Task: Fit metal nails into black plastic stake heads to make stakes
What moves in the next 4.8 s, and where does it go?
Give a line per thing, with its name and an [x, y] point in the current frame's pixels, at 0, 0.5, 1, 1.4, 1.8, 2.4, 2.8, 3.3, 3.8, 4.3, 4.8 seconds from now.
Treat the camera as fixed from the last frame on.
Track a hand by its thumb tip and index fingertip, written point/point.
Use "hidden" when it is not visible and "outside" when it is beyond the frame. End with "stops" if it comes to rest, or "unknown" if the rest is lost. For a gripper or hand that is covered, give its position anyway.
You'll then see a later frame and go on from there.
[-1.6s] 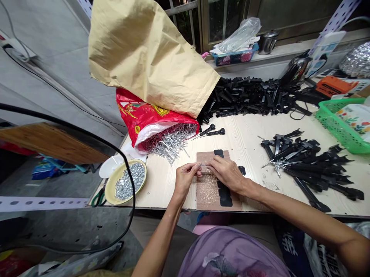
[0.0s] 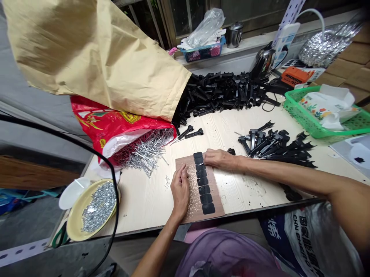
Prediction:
black plastic stake with nail: [219, 157] [228, 172] hidden hidden hidden hidden hidden hidden hidden hidden hidden
black plastic stake with nail: [193, 134] [193, 134] [193, 136] [194, 138] [196, 141] [193, 169] [195, 170] [197, 173] [202, 172] [218, 154] [223, 180]
left hand: [185, 172]/[185, 163] [185, 172]/[185, 164] [164, 179]/[166, 171] [166, 183]/[170, 179] [166, 182]/[168, 182] [158, 178]/[161, 175] [162, 176]/[164, 175] [166, 177]/[169, 178] [175, 175]/[177, 177] [185, 170]/[178, 161] [186, 170]/[179, 162]
right hand: [207, 158]/[206, 161] [224, 163]/[227, 164] [187, 140]/[188, 139] [187, 142]/[186, 142] [185, 144]/[183, 143] [172, 177]/[170, 174] [173, 176]/[176, 175] [176, 176]/[181, 178] [186, 176]/[186, 176] [209, 163]/[208, 165] [210, 183]/[209, 187]

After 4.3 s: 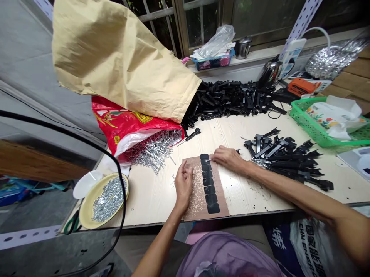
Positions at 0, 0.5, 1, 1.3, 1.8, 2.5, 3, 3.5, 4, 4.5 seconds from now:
black plastic stake with nail: [224, 156] [229, 181] [227, 172] [234, 187] hidden hidden hidden hidden hidden hidden
black plastic stake with nail: [192, 135] [192, 135] [192, 135] [192, 135] [192, 137] [205, 142] [199, 167] [204, 167] [207, 169] [209, 169]
left hand: [193, 169]/[187, 160] [194, 169]/[187, 161] [194, 168]/[187, 161] [192, 170]/[186, 162] [178, 173]/[180, 168] [170, 179]/[176, 176] [168, 173]/[170, 174] [172, 173]/[173, 171] [176, 173]/[177, 172] [179, 176]/[182, 172]
right hand: [216, 164]/[214, 166] [217, 183]/[215, 187] [219, 178]/[217, 181] [227, 194]/[226, 198] [191, 143]/[191, 142] [191, 147]/[188, 147] [181, 174]/[176, 172] [186, 173]/[183, 171] [190, 173]/[187, 172] [191, 174]/[190, 174]

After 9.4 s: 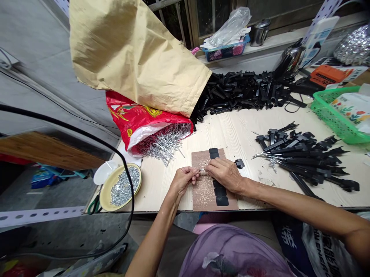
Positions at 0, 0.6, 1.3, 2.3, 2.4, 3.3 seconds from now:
black plastic stake with nail: [221, 168] [222, 166] [214, 165] [218, 166] [218, 166] [220, 170]
left hand: [200, 169]/[198, 175] [195, 165]/[195, 169] [190, 165]/[191, 164] [193, 162]/[193, 165] [194, 162]/[194, 166] [196, 168]/[199, 168]
right hand: [208, 170]/[208, 172] [209, 168]/[208, 170] [200, 167]/[200, 167] [204, 165]/[203, 165] [204, 166]/[203, 166] [205, 167]/[206, 170]

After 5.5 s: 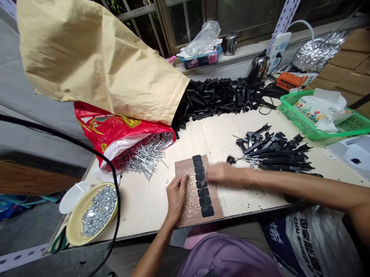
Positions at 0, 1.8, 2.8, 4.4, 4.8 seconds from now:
large bunch of black stakes: [274, 152] hidden [266, 141] outside outside
right hand: [206, 178]/[208, 183] outside [288, 166]/[280, 151] unknown

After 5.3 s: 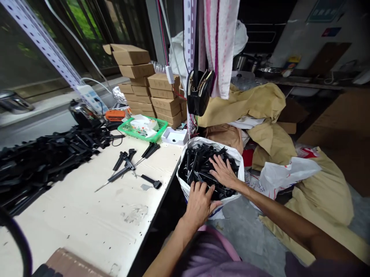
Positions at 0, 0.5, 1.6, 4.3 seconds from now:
small bunch of black stakes: [128, 162] [128, 162] [112, 171] hidden
black plastic stake with nail: [150, 180] [150, 180] [138, 182] hidden
left hand: [221, 202]/[216, 186] [208, 206]/[211, 202] [111, 178]/[110, 177] unknown
right hand: [209, 168]/[208, 156] [166, 159]/[160, 158] [147, 180]/[145, 178] outside

